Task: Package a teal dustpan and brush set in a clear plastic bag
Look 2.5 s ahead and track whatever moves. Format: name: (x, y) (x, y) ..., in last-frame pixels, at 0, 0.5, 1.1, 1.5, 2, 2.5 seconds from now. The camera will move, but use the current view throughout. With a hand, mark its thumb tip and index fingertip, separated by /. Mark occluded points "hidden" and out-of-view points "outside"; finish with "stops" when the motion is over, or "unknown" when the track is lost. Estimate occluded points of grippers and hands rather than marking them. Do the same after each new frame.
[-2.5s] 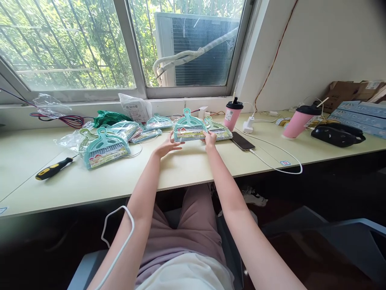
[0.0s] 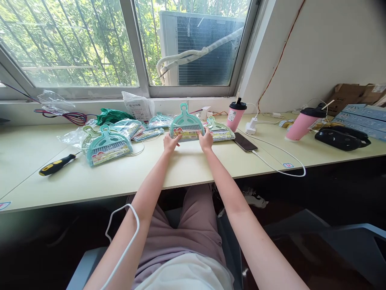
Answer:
teal dustpan and brush set: (187, 126) (186, 128) (187, 129) (182, 129) (209, 126) hidden
left hand: (182, 135)/(177, 134) (174, 132)/(175, 136) (174, 130)/(175, 136) (173, 132)/(173, 137) (177, 131)/(183, 139) (181, 136)/(182, 139)
right hand: (198, 131)/(201, 128) (204, 129)/(200, 129) (208, 123)/(200, 128) (187, 134)/(185, 135) (210, 134)/(209, 133) unknown

